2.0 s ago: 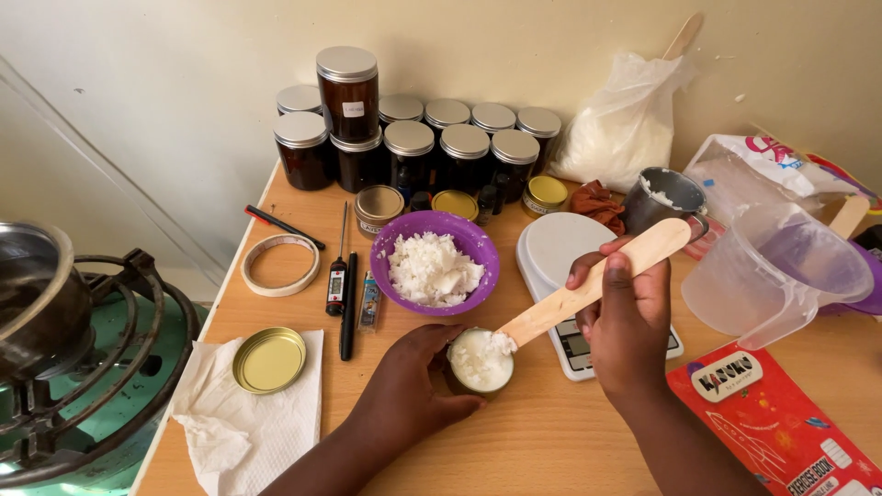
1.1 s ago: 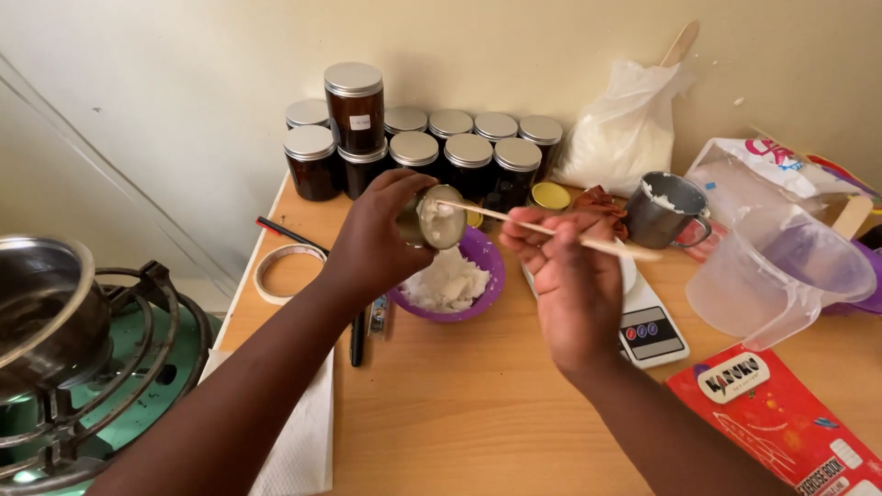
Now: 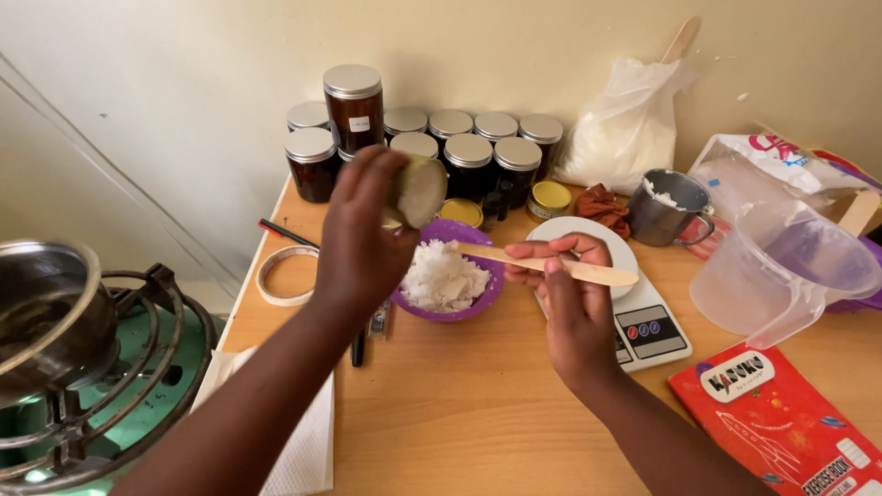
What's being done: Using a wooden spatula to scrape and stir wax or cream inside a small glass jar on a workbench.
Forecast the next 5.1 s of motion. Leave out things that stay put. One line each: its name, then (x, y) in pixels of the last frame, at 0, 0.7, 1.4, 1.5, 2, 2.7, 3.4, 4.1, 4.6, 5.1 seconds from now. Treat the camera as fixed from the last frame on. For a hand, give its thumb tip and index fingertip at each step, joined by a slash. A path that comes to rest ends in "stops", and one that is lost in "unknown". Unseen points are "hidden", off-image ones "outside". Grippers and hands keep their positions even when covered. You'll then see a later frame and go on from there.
wooden spatula stick: (542, 262) (526, 279) stops
small glass jar of white wax: (416, 192) (487, 396) (449, 339) (444, 332) (441, 331) (442, 332) (440, 329) (436, 326) (428, 319) (431, 326)
left hand: (400, 225)/(407, 156) (484, 425)/(482, 356) (467, 374)/(427, 307) (461, 370)/(418, 301) (452, 364)/(422, 299) (455, 365)/(419, 299) (454, 362)/(421, 300) (446, 359)/(415, 296) (440, 354)/(403, 292) (441, 359)/(416, 298)
right hand: (555, 262)/(552, 253) (528, 301)/(526, 281) (516, 316)/(510, 311) (511, 324)/(502, 320) (478, 372)/(456, 329) (539, 355)/(506, 296) (470, 402)/(445, 334) (483, 392)/(474, 311) (485, 373)/(476, 313) (464, 397)/(449, 327)

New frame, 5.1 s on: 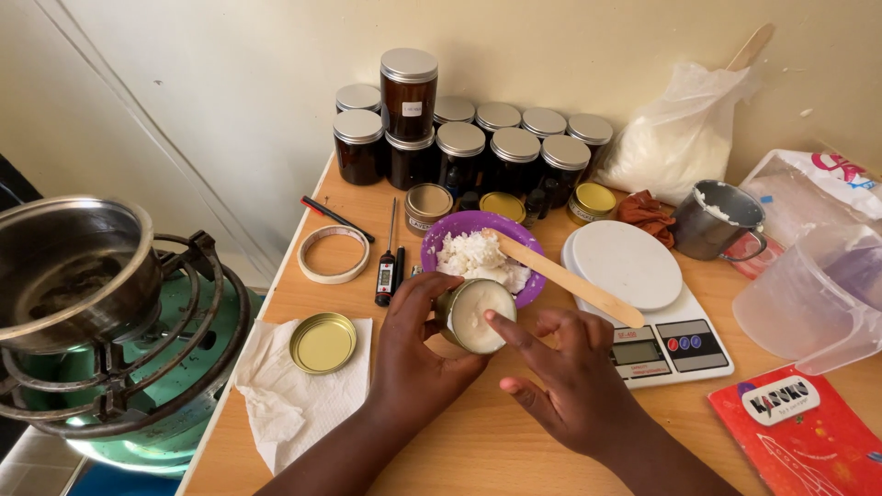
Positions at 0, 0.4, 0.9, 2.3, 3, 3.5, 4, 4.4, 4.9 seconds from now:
small glass jar of white wax: (478, 316) (478, 314) (482, 314) (491, 324) (488, 322) (491, 325) (512, 363) (506, 372) (505, 378)
left hand: (486, 349)/(466, 286) (487, 348)/(459, 281) (490, 350)/(461, 284) (506, 359)/(471, 291) (502, 357)/(467, 291) (504, 360)/(474, 295) (512, 405)/(504, 322) (506, 424)/(499, 335) (500, 431)/(503, 351)
right hand: (507, 388)/(494, 318) (522, 373)/(542, 306) (536, 355)/(561, 349) unknown

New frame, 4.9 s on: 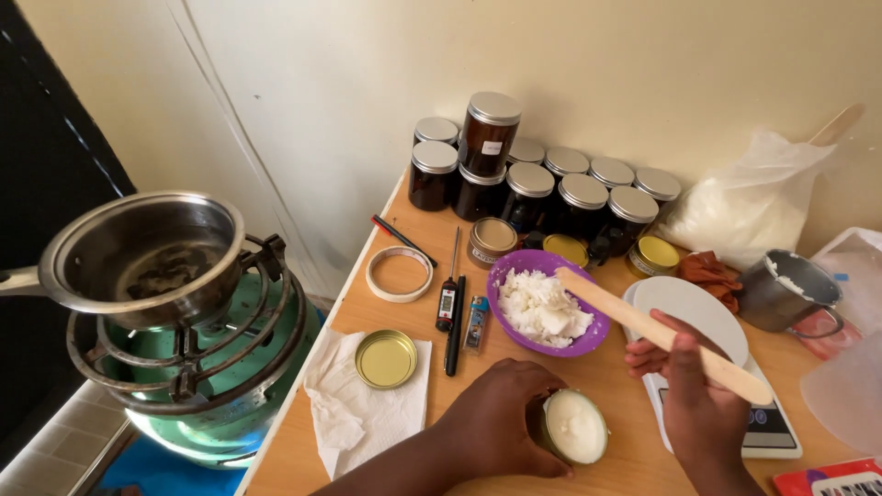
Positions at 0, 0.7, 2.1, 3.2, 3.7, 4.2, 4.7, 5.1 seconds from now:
wooden spatula stick: (664, 335) (672, 336) (702, 362) (698, 361) (711, 362) (681, 361) (650, 363) (662, 364)
left hand: (566, 482)/(568, 399) (566, 479)/(565, 393) (566, 466)/(565, 387) (569, 468)/(566, 390) (567, 466)/(569, 394) (569, 466)/(567, 392) (569, 468)/(567, 395) (557, 460)/(570, 382)
right hand: (682, 340)/(653, 316) (684, 338)/(660, 313) (729, 335)/(703, 340) (733, 330)/(706, 338) (740, 338)/(712, 344) (718, 334)/(694, 343) (686, 329)/(663, 339) (698, 329)/(676, 339)

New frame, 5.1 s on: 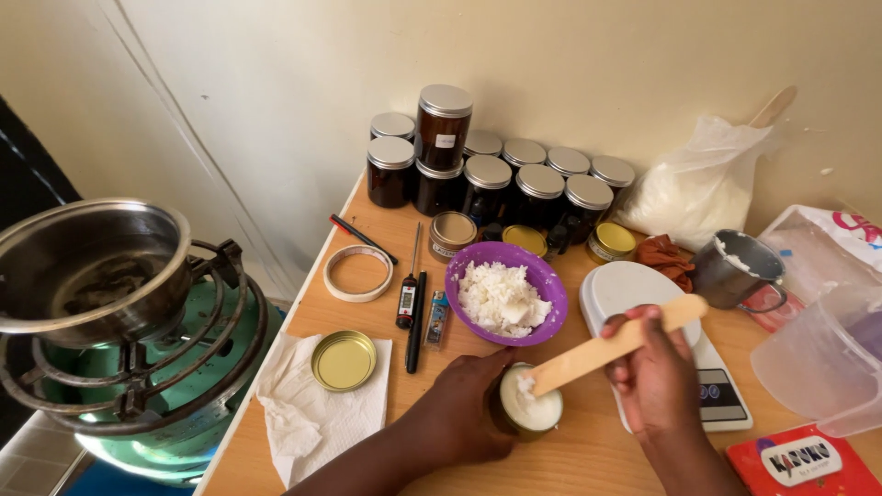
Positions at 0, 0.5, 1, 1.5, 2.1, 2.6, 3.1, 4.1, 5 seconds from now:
wooden spatula stick: (615, 344) (652, 350) (640, 348) (610, 350) (652, 358) (634, 355) (611, 346) (630, 348) (580, 348)
left hand: (517, 447)/(530, 368) (535, 452)/(525, 368) (534, 453)/(532, 371) (535, 453)/(533, 373) (532, 452)/(525, 371) (533, 447)/(529, 374) (532, 449)/(528, 382) (524, 450)/(515, 373) (519, 456)/(524, 376)
right hand: (651, 308)/(631, 319) (686, 325)/(666, 332) (676, 324)/(655, 329) (650, 318)/(630, 328) (683, 335)/(664, 340) (672, 338)/(649, 337) (654, 320)/(629, 326) (670, 323)/(646, 331) (621, 313)/(600, 325)

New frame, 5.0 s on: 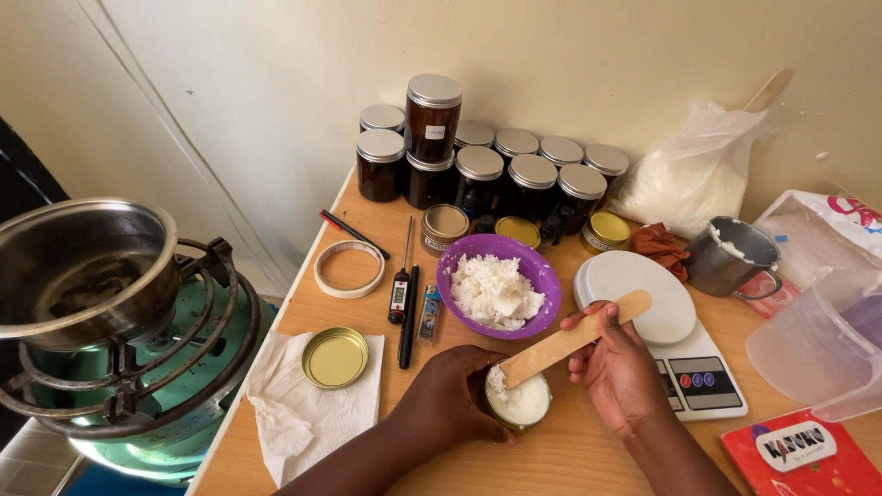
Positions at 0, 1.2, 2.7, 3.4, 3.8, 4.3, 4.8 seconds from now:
wooden spatula stick: (572, 339) (588, 338) (618, 341) (566, 336) (618, 334) (625, 340) (583, 333)
left hand: (511, 449)/(516, 368) (509, 448)/(521, 376) (514, 449)/(514, 365) (503, 453)/(521, 365) (511, 447)/(510, 354) (516, 451)/(516, 373) (512, 453)/(518, 388)
right hand: (612, 303)/(592, 315) (627, 303)/(605, 317) (656, 313)/(631, 323) (608, 299)/(585, 311) (657, 302)/(632, 314) (661, 314)/(636, 324) (621, 301)/(598, 311)

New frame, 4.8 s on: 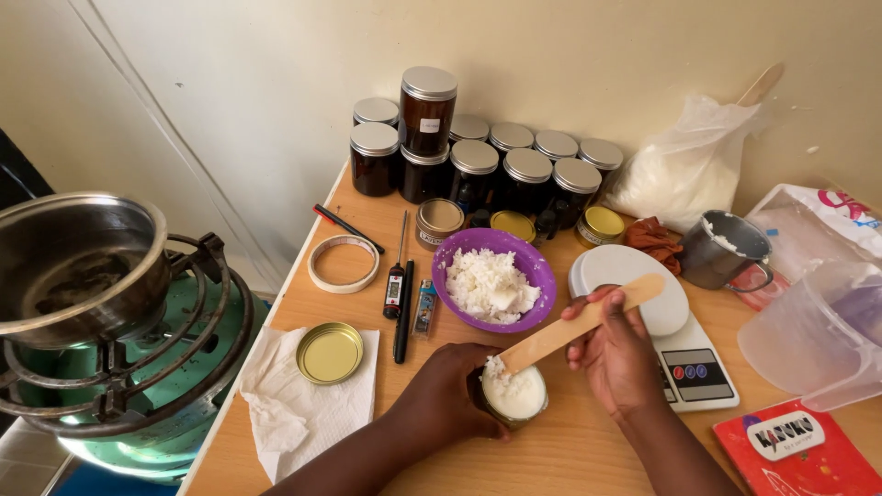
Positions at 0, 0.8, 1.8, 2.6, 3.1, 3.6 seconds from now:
wooden spatula stick: (579, 324) (625, 327) (620, 325) (635, 331) (592, 320) (579, 324)
left hand: (509, 444)/(514, 379) (516, 446)/(517, 337) (526, 437)/(491, 338) (519, 426)/(493, 340) (512, 427)/(490, 336) (513, 424)/(502, 342)
right hand: (616, 292)/(593, 302) (660, 303)/(629, 312) (659, 299)/(629, 309) (662, 308)/(633, 317) (627, 291)/(603, 302) (619, 290)/(596, 301)

